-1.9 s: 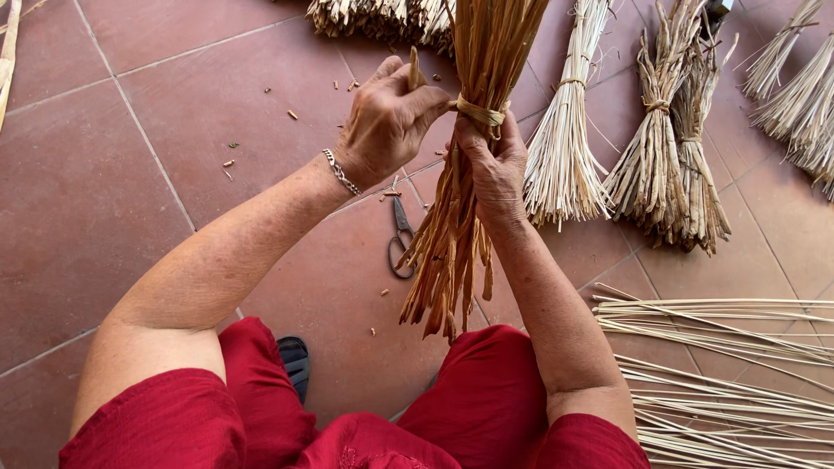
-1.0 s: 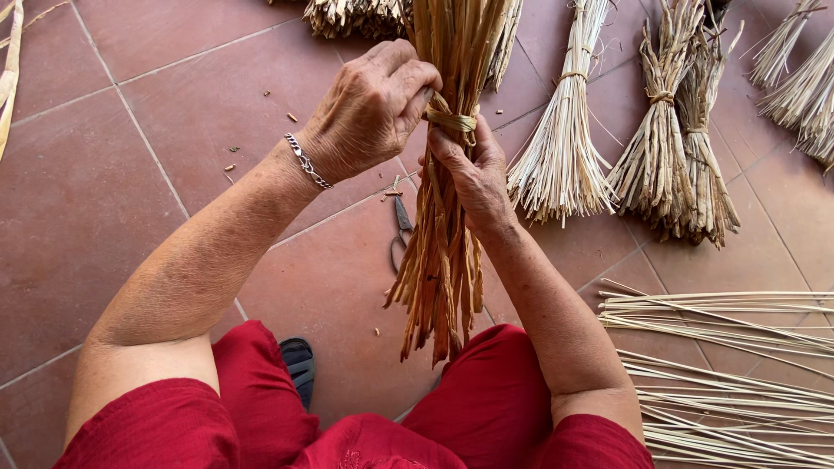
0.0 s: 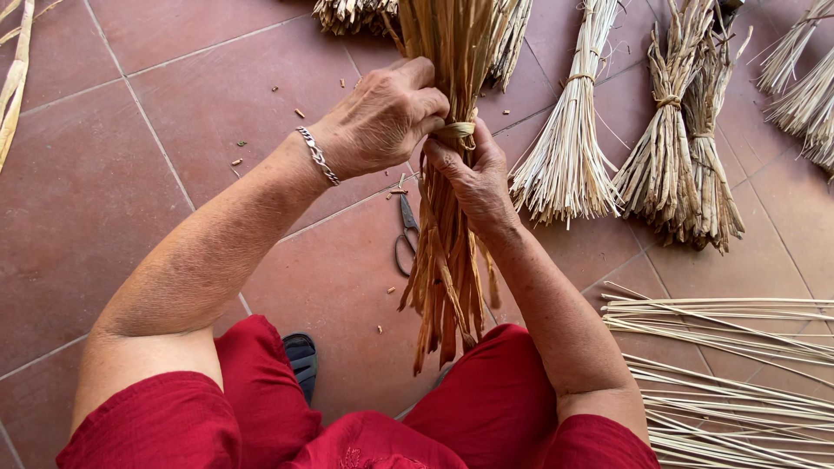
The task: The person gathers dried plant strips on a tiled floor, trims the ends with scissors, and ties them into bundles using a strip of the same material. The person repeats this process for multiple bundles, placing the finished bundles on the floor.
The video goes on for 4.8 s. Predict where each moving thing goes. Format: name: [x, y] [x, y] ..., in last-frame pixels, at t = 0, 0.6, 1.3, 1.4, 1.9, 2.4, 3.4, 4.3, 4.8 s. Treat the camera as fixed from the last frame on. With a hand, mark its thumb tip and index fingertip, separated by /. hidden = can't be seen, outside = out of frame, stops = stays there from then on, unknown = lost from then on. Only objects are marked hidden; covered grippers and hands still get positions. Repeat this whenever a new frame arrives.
tied bundle of dried plant strips: [455, 141] [457, 140] [466, 136] [469, 132] [465, 124] [502, 136] [472, 143] [678, 149] [730, 148]
left hand: [439, 120]/[438, 115] [447, 113]/[446, 107] [446, 135]/[435, 133] [452, 150]/[442, 148] [489, 161]/[478, 167] [457, 202]/[441, 116] [459, 166]/[444, 126] [446, 192]/[436, 168] [406, 200]/[398, 183]
right hand: [432, 143]/[440, 119] [420, 159]/[446, 122] [429, 142]/[458, 113] [433, 142]/[464, 108] [471, 126]/[471, 97] [500, 114]/[502, 93] [471, 184]/[479, 164] [634, 186]/[665, 166] [717, 154]/[759, 142]

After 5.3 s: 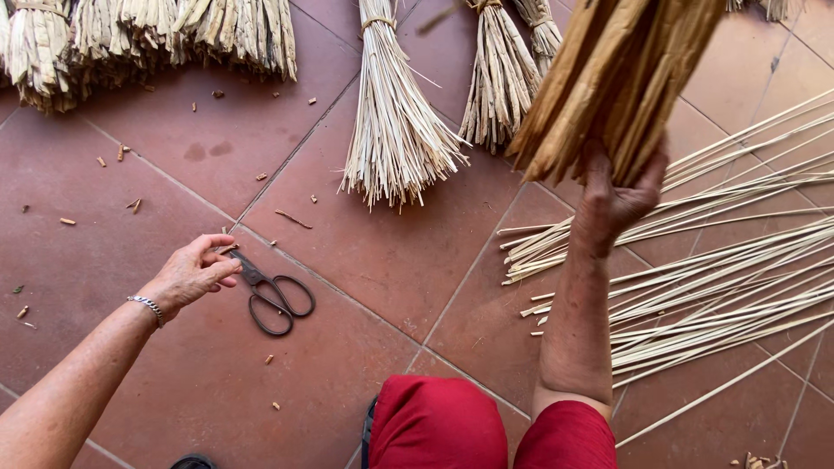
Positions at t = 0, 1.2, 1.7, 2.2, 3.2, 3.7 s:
tied bundle of dried plant strips: [619, 72] [410, 44] stops
black metal scissors: [266, 289] [266, 289] [266, 289] [266, 289] [213, 281] [129, 304]
left hand: [235, 264]/[231, 241] [206, 293]/[202, 274] [187, 293]/[184, 275] [21, 317]/[35, 299] outside outside
right hand: [592, 140]/[648, 118] [380, 156]/[404, 126] [369, 173]/[382, 138] [272, 239]/[268, 215] [228, 299]/[224, 245] [155, 302]/[153, 285]

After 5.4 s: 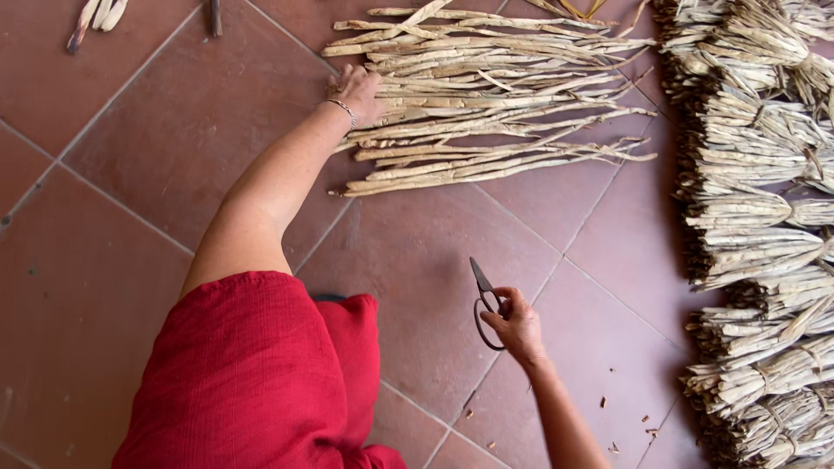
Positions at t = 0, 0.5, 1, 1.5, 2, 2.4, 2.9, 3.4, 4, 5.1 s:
black metal scissors: [487, 300] [462, 306] [459, 310] [453, 310] [491, 353] [486, 365] stops
loose bunch of dried plant strips: [482, 102] [477, 134] [473, 165] [468, 194] [455, 210] [471, 212] [504, 241] [679, 429] outside outside
right hand: [484, 314]/[496, 296] [453, 315]/[477, 300] [451, 320]/[475, 306] [445, 318]/[468, 308] [495, 338]/[516, 332] [496, 227]/[500, 240] [509, 247]/[510, 238] outside outside outside

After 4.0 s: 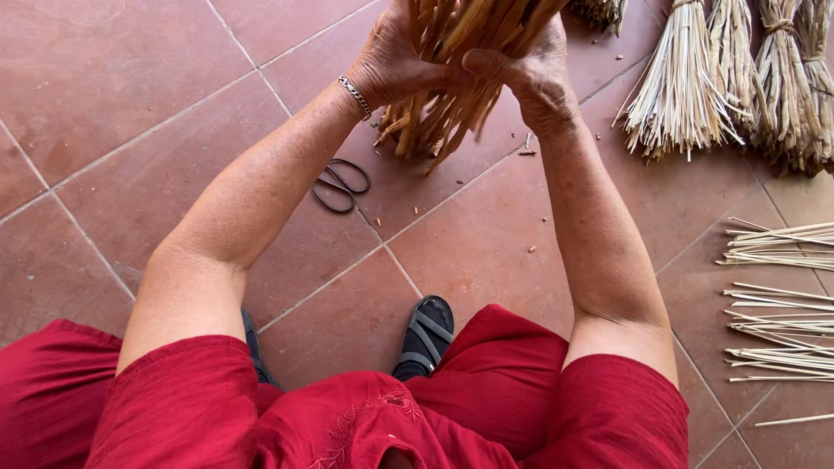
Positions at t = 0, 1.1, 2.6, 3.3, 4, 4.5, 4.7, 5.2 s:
black metal scissors: [332, 182] [332, 182] [332, 182] [316, 168] [324, 169] [360, 84] [292, 109] [295, 114]
loose bunch of dried plant strips: [463, 46] [458, 43] outside [73, 153] [75, 166] [60, 161] [63, 158] [76, 155]
left hand: [477, 82]/outside [476, 66]/[473, 0] [423, 19]/outside [111, 158]/[117, 141] [118, 168]/[114, 148] [94, 156]/[84, 138] [102, 156]/[93, 138] [120, 154]/[104, 132]
right hand: [471, 61]/[490, 4] [465, 37]/outside [393, 34]/outside [312, 185]/[317, 159] [319, 178]/[326, 146] [357, 61]/[330, 63] [292, 81]/[272, 99] [274, 93]/[278, 120]

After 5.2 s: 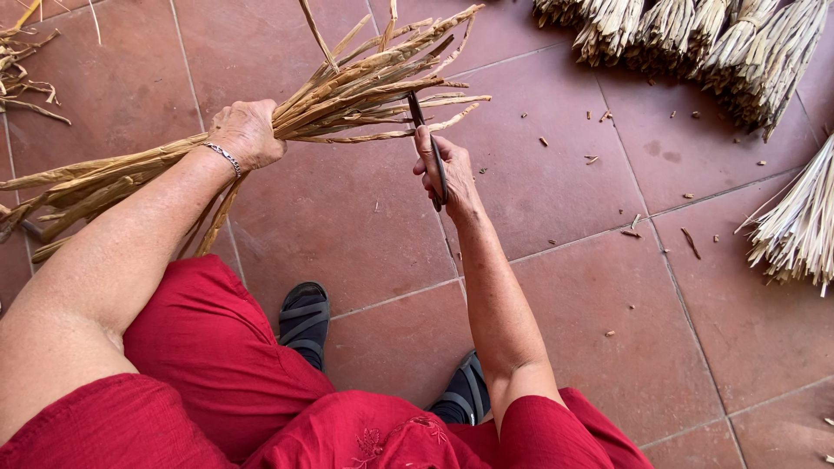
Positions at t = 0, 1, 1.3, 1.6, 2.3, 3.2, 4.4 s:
black metal scissors: [426, 146] [446, 125] [456, 127] [465, 128] [436, 139] [496, 127] [504, 136]
left hand: [278, 145]/[273, 124] [283, 146]/[282, 127] [281, 144]/[282, 122] [278, 142]/[275, 123] [270, 140]/[268, 121] [275, 130]/[269, 116] [278, 118]/[272, 114]
right hand: [420, 128]/[412, 149] [431, 119]/[447, 107] [443, 120]/[450, 118] [452, 121]/[452, 123] [422, 142]/[439, 117] [505, 105]/[478, 112] [508, 114]/[485, 124]

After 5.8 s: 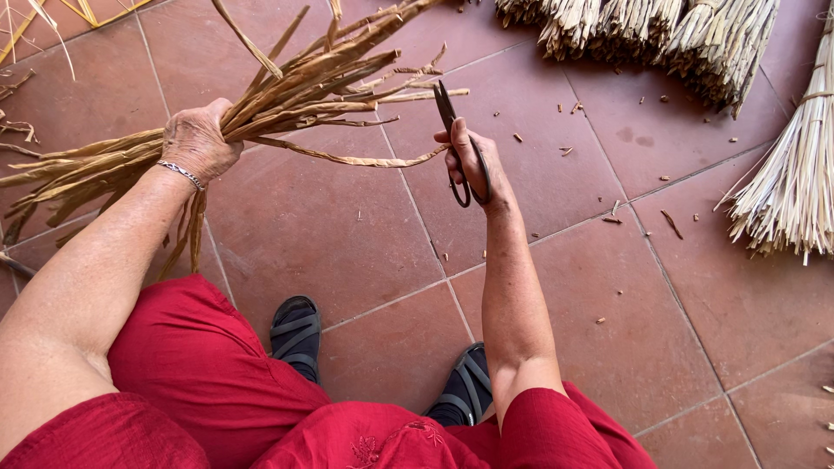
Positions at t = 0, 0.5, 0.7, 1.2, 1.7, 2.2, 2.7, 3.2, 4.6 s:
black metal scissors: [456, 143] [449, 148] [449, 148] [477, 137] [443, 143] [441, 143] [445, 148] stops
loose bunch of dried plant strips: [208, 138] [214, 138] [214, 138] [204, 132] [200, 130] [195, 128] [194, 126] [191, 126] [172, 97]
left hand: [246, 131]/[236, 116] [256, 128]/[245, 120] [256, 128]/[246, 122] [245, 122]/[231, 107] [239, 120]/[228, 102] [236, 116]/[225, 97] [234, 115]/[223, 98] [231, 119]/[221, 98] [215, 72]/[194, 75]
right hand: [458, 121]/[438, 139] [444, 122]/[432, 144] [447, 118]/[431, 141] [491, 117]/[455, 117] [435, 132]/[425, 137] [436, 129]/[425, 136] [433, 130]/[430, 143] [445, 138]/[429, 136] [441, 128]/[429, 143]

